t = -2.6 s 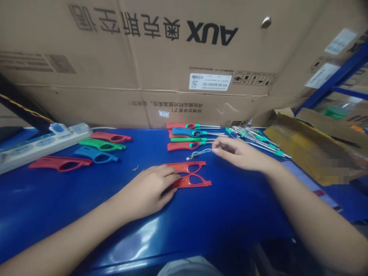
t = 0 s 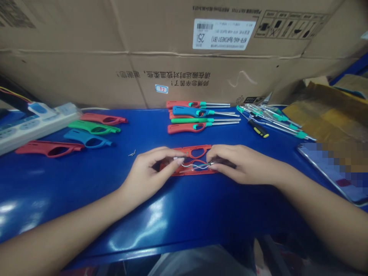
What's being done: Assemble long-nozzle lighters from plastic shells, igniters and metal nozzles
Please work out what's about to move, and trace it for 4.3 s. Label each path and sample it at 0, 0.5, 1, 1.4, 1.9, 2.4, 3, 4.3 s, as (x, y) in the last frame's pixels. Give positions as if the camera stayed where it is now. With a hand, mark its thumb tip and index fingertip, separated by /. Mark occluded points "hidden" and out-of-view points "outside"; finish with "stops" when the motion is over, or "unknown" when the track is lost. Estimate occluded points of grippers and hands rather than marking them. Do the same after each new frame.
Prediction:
metal nozzle with wires and green collar: (213, 163) (216, 167) (220, 166) (220, 168) (220, 168) (217, 169) (214, 169) (217, 169)
left hand: (183, 160)/(186, 158) (184, 166)/(188, 161) (186, 170)/(192, 166) (186, 170)/(191, 166) (186, 171)/(191, 166) (185, 170)/(191, 166) (184, 169)/(188, 168) (187, 170)/(193, 168)
right hand: (212, 167)/(207, 165) (216, 171)/(210, 173) (219, 170)/(219, 171) (220, 173)/(219, 174) (218, 173)/(218, 175) (220, 168)/(225, 178) (216, 167)/(220, 176) (202, 175)/(201, 176)

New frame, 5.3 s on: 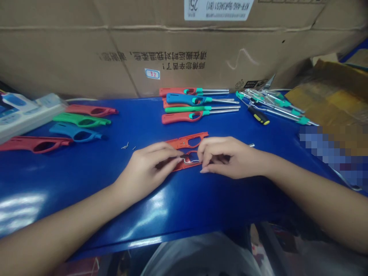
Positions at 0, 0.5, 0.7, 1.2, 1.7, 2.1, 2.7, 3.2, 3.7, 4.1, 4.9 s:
red lighter shell half: (183, 163) (183, 163) (184, 163) (187, 164) (188, 166) (188, 165) (189, 167) (189, 166) (191, 166) (184, 162) (185, 161)
left hand: (181, 161)/(183, 157) (181, 162)/(186, 158) (181, 162)/(187, 158) (185, 171)/(194, 162) (184, 173)/(190, 163) (184, 172)/(190, 162) (185, 175)/(190, 165) (186, 174)/(191, 164) (182, 175)/(192, 169) (178, 175)/(193, 166) (181, 174)/(192, 167)
right hand: (202, 173)/(209, 171) (205, 185)/(208, 177) (199, 161)/(203, 169) (199, 159)/(196, 157) (199, 161)/(195, 162) (198, 161)/(202, 161) (199, 159)/(203, 161) (200, 158)/(201, 163) (206, 174)/(204, 175) (213, 167)/(213, 167) (210, 158)/(207, 160)

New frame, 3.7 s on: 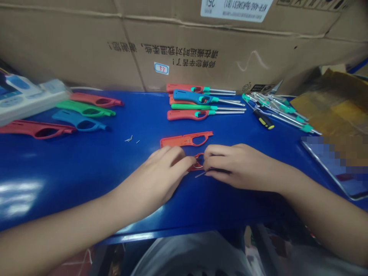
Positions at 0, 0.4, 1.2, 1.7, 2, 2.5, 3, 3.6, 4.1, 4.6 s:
red lighter shell half: (194, 164) (188, 159) (189, 159) (188, 160) (188, 159) (188, 159) (188, 161) (187, 162) (192, 161) (188, 165)
metal nozzle with wires and green collar: (219, 160) (219, 157) (218, 153) (215, 153) (214, 152) (215, 153) stops
left hand: (186, 172)/(195, 167) (181, 172)/(197, 164) (184, 172)/(195, 166) (179, 176)/(198, 165) (181, 173)/(199, 164) (183, 173)/(199, 165) (187, 174)/(199, 167) (185, 175)/(198, 165) (184, 174)/(200, 165) (181, 176)/(204, 167)
right hand: (209, 173)/(208, 174) (217, 166)/(217, 166) (214, 157)/(212, 159) (211, 157)/(210, 159) (212, 158)/(202, 162) (211, 160)/(204, 164) (208, 160)/(205, 164) (212, 157)/(202, 162) (211, 160)/(206, 164) (211, 158)/(207, 166)

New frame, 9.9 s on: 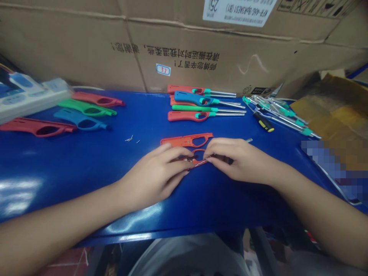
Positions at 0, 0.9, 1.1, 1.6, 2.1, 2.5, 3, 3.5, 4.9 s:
metal nozzle with wires and green collar: (216, 155) (215, 155) (214, 155) (215, 154) (226, 156) stops
left hand: (186, 170)/(197, 166) (187, 172)/(198, 167) (185, 171)/(196, 166) (183, 176)/(193, 168) (180, 170)/(194, 163) (183, 168)/(194, 161) (182, 166)/(193, 159) stops
right hand: (210, 159)/(205, 163) (210, 161)/(207, 165) (211, 160)/(209, 164) (209, 160)/(206, 163) (220, 137)/(215, 138) (269, 108)/(264, 102) (249, 106)/(244, 100) (241, 102)/(243, 96) (223, 142)/(223, 134)

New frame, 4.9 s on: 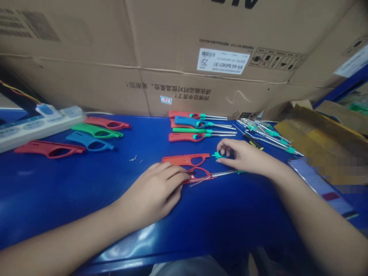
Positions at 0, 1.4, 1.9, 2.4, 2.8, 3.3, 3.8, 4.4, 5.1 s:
red lighter shell half: (191, 176) (188, 180) stops
small green plastic trigger: (217, 156) (199, 174) stops
right hand: (218, 161)/(219, 154) (206, 177)/(207, 178) (203, 179)/(204, 180) (203, 179)/(204, 182) (203, 179)/(203, 183) (208, 179)/(202, 180) (208, 178)/(204, 182) (207, 175)/(207, 182) (206, 175)/(205, 181)

